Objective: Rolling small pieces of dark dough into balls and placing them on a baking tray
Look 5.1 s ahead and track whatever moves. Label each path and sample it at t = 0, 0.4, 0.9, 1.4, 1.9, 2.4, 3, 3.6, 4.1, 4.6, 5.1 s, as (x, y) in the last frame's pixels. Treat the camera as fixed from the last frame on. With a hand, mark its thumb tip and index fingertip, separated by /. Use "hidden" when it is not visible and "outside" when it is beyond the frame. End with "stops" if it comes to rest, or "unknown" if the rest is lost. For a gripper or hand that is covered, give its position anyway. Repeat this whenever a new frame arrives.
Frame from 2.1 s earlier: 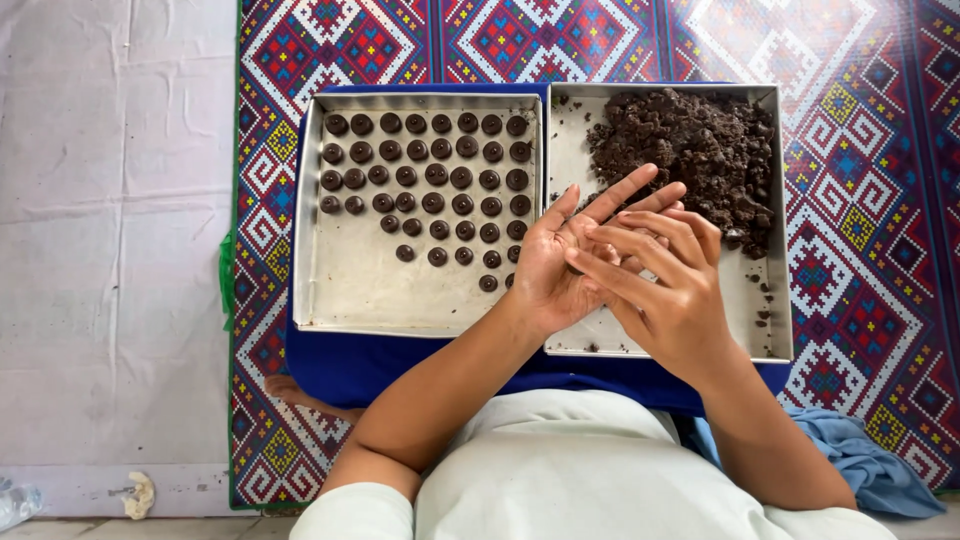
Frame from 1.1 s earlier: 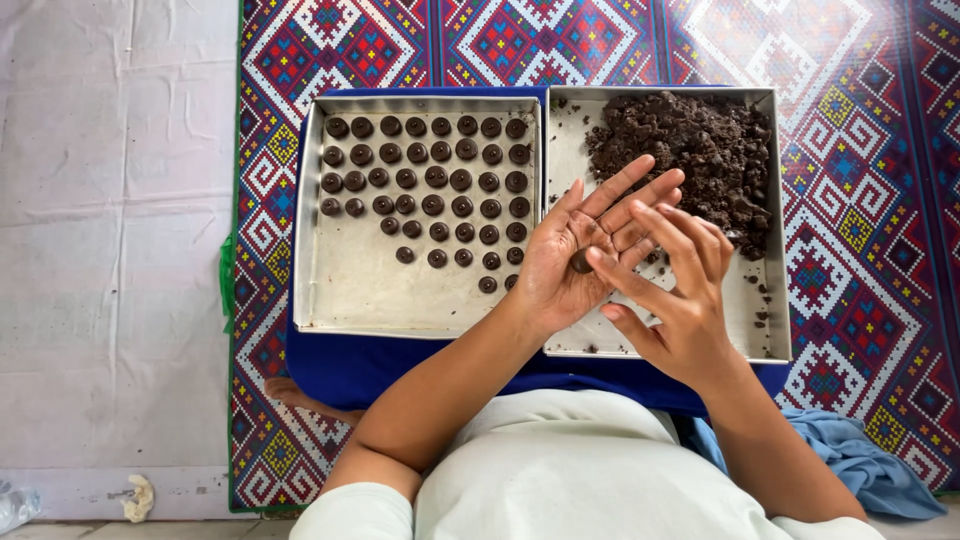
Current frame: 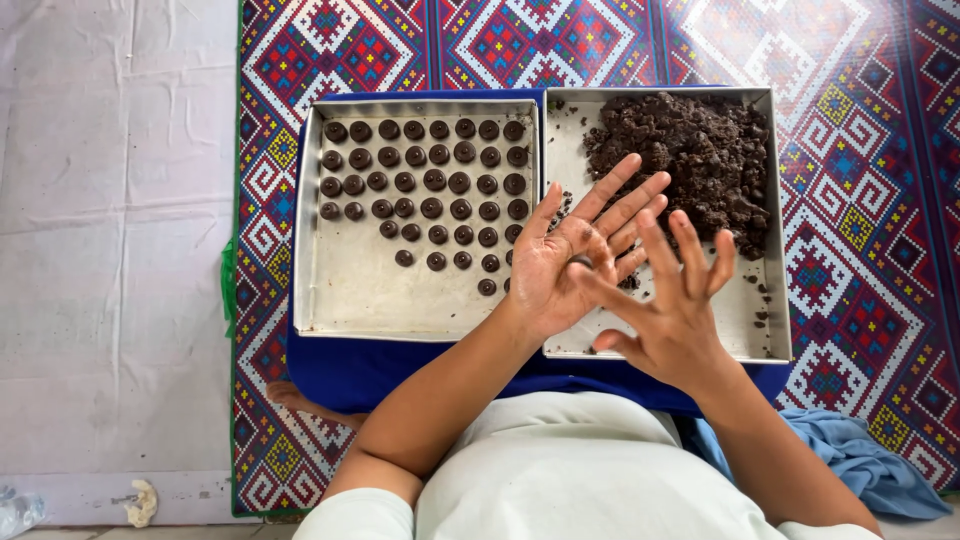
dark dough ball: (578, 266) (563, 254) (519, 237) (515, 239) (514, 239) (516, 240) hidden hidden hidden hidden (564, 268)
small dark chocolate bit: hidden hidden hidden hidden hidden hidden (595, 205) (615, 227) (608, 223) (587, 243) (565, 265)
left hand: (562, 183)/(635, 161) (588, 196)/(606, 189) (527, 166)/(560, 123) (523, 173)/(554, 124) (523, 174)/(551, 125) (525, 176)/(553, 130) (575, 210)/(582, 196) (607, 231)/(611, 223) (602, 227)/(609, 215) (605, 230)/(613, 215) (560, 201)/(616, 190)
right hand: (602, 338)/(582, 266) (666, 245)/(648, 218) (602, 238)/(597, 229) (579, 225)/(576, 215) (587, 221)/(584, 200) (585, 203)/(582, 200) (616, 221)/(604, 215) (620, 232)/(615, 222) (676, 230)/(639, 222) (623, 237)/(620, 228) (581, 261)/(576, 254)

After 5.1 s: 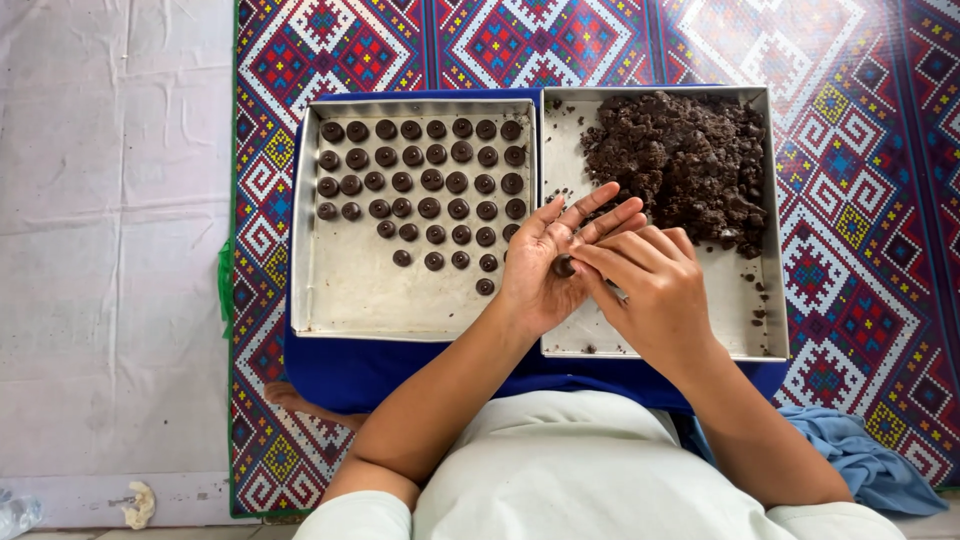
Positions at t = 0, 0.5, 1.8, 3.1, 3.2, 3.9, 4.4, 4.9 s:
dark dough ball: (562, 267) (560, 264) (556, 263) (459, 289) stops
left hand: (558, 200)/(615, 189) (553, 200)/(610, 185) (538, 190)/(610, 162) (318, 190)/(346, 131) (318, 189)/(346, 131) (464, 177)/(502, 139) (553, 181)/(580, 150) (546, 189)/(573, 158)
right hand: (580, 260)/(575, 254) (592, 264)/(572, 261) (600, 272)/(570, 267) (461, 301)/(453, 274) (461, 302)/(451, 275) (636, 197)/(625, 185) (589, 227)/(595, 208) (601, 232)/(609, 220)

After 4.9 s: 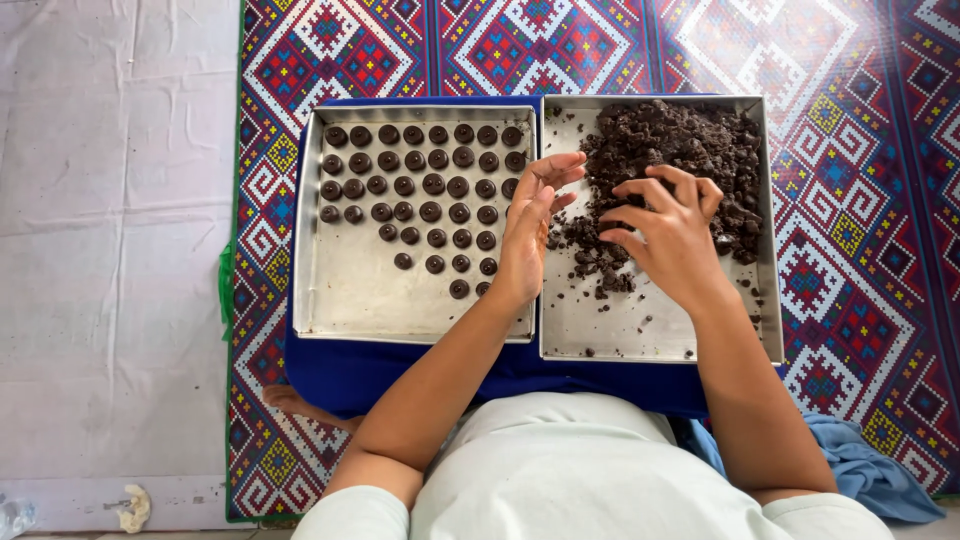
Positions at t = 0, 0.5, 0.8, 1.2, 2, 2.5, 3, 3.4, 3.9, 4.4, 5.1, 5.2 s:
dark dough ball: hidden hidden (594, 229) (612, 210) (610, 221) (582, 194) (583, 194) (581, 193) (595, 197) (614, 219) (611, 225) (615, 217)
left hand: (548, 189)/(575, 160) (549, 193)/(574, 164) (577, 200)/(584, 172) (621, 225)/(614, 201) (608, 215)/(606, 212) (577, 190)/(575, 181) (576, 189)/(576, 182) (575, 189)/(576, 177) (590, 199)/(594, 181) (623, 230)/(613, 201) (611, 220)/(612, 210) (609, 214)/(609, 204)
right hand: (602, 234)/(609, 222) (591, 251)/(590, 241) (598, 230)/(598, 225) (618, 218)/(616, 203) (617, 224)/(618, 215) (590, 258)/(590, 250) (585, 262)/(585, 256) (584, 271)/(583, 258) (622, 229)/(613, 216) (622, 219)/(623, 211) (615, 220)/(615, 213) (619, 217)/(619, 205)

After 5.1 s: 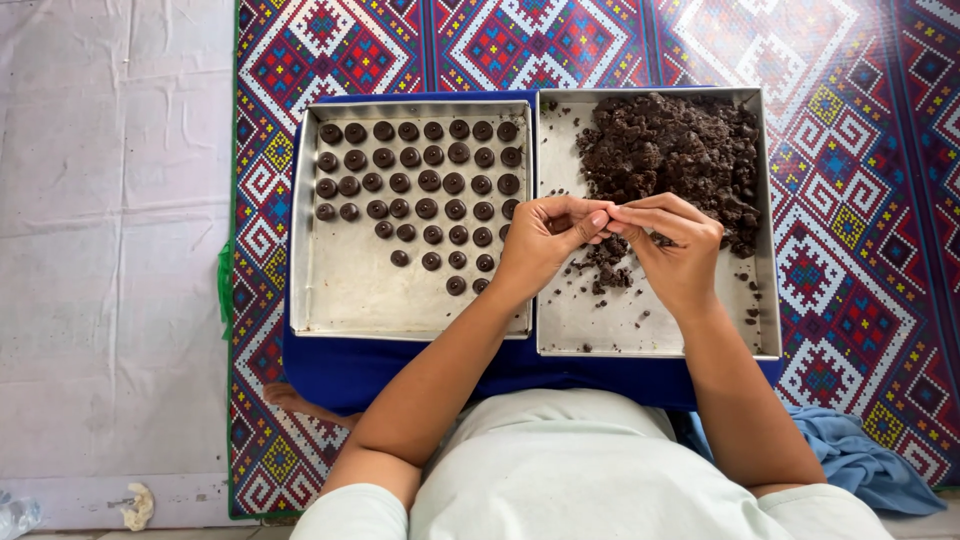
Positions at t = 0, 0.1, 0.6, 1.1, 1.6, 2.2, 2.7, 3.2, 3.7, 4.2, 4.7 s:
dark dough ball: (607, 219) (612, 210) (587, 192) (601, 203) (613, 215) (609, 215) (613, 211) (611, 209) (608, 210) (600, 201) (606, 216)
left hand: (607, 214)/(608, 204) (605, 208)/(606, 197) (582, 191)/(582, 179) (596, 202)/(601, 190) (609, 215)/(609, 200) (603, 206)/(609, 191) (606, 206)/(618, 198) (606, 207)/(612, 208) (601, 207)/(604, 192) (592, 199)/(603, 178) (607, 214)/(610, 196)
right hand: (611, 214)/(611, 207) (615, 211)/(615, 198) (613, 254)/(615, 237) (624, 223)/(634, 202) (621, 211)/(620, 200) (617, 213)/(615, 203) (616, 214)/(616, 201) (613, 216)/(616, 200) (616, 217)/(616, 206) (631, 211)/(648, 193) (613, 220)/(609, 216)

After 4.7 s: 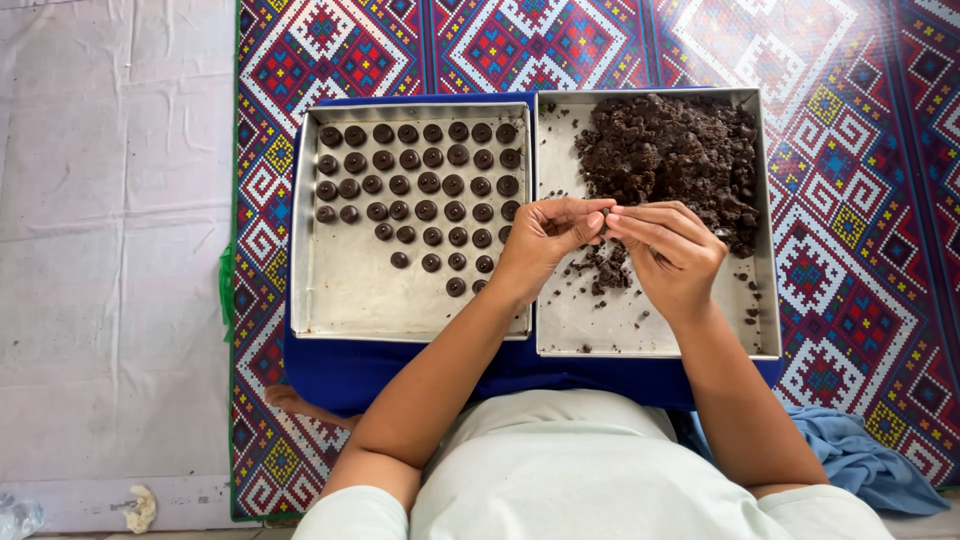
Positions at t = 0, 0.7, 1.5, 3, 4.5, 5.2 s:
dark dough ball: (606, 218) (600, 206) (606, 211) (608, 219) (610, 220) (573, 245)
left hand: (607, 215)/(610, 197) (599, 211)/(598, 188) (610, 218)/(607, 197) (611, 222)/(608, 205) (609, 224)/(605, 215) (562, 173)/(622, 169)
right hand: (613, 222)/(609, 218) (631, 212)/(635, 215) (612, 218)/(609, 216) (610, 225)/(613, 211) (608, 227)/(609, 217) (594, 267)/(567, 181)

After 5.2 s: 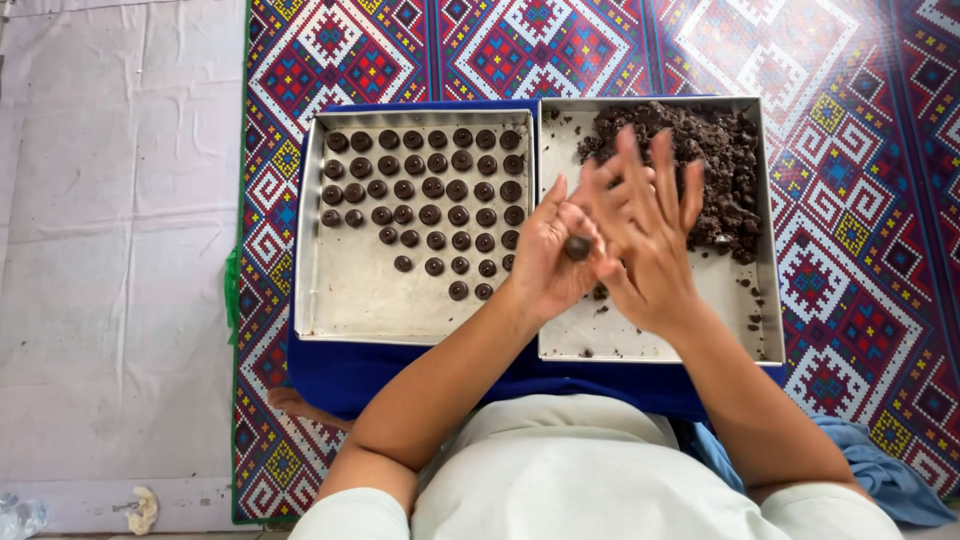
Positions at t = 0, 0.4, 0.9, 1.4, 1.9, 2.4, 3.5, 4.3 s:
dark dough ball: (576, 247) (575, 250) (574, 254) (573, 258) (602, 226) (596, 230) hidden hidden
left hand: (565, 176)/(626, 172) (579, 211)/(606, 159) (568, 184)/(638, 177) (557, 187)/(621, 183) (593, 231)/(603, 212) (589, 228)/(597, 214) (559, 195)/(623, 176) (508, 221)/(549, 143)
right hand: (597, 270)/(570, 184) (581, 223)/(612, 156) (503, 333)/(497, 223) (570, 253)/(563, 195) (596, 232)/(598, 212) (641, 213)/(642, 197) (521, 328)/(523, 194) (522, 326)/(502, 203)

